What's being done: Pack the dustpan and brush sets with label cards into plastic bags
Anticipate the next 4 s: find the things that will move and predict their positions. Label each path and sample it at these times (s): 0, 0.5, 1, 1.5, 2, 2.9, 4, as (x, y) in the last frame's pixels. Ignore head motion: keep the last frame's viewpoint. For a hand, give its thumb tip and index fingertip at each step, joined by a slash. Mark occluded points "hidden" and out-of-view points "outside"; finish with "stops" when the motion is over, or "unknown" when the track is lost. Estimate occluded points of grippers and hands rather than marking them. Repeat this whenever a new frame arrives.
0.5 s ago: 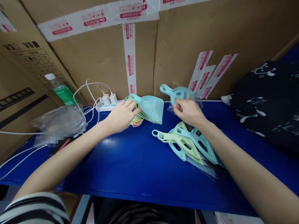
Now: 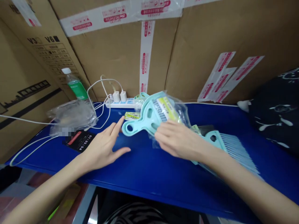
bagged blue dustpan and brush set: (161, 114) (137, 149) (138, 153) stops
pile of blue and green hand brushes: (219, 148) (219, 148) (208, 149) (201, 148) (200, 149) (200, 145) (208, 140)
left hand: (129, 146)/(126, 118) (117, 161)/(123, 145) (114, 157)/(121, 144) stops
right hand: (157, 138)/(160, 144) (137, 167)/(141, 170) (180, 144)/(172, 134) (182, 141)/(172, 127) (183, 132)/(178, 129) (180, 133)/(175, 131) (181, 135)/(167, 133)

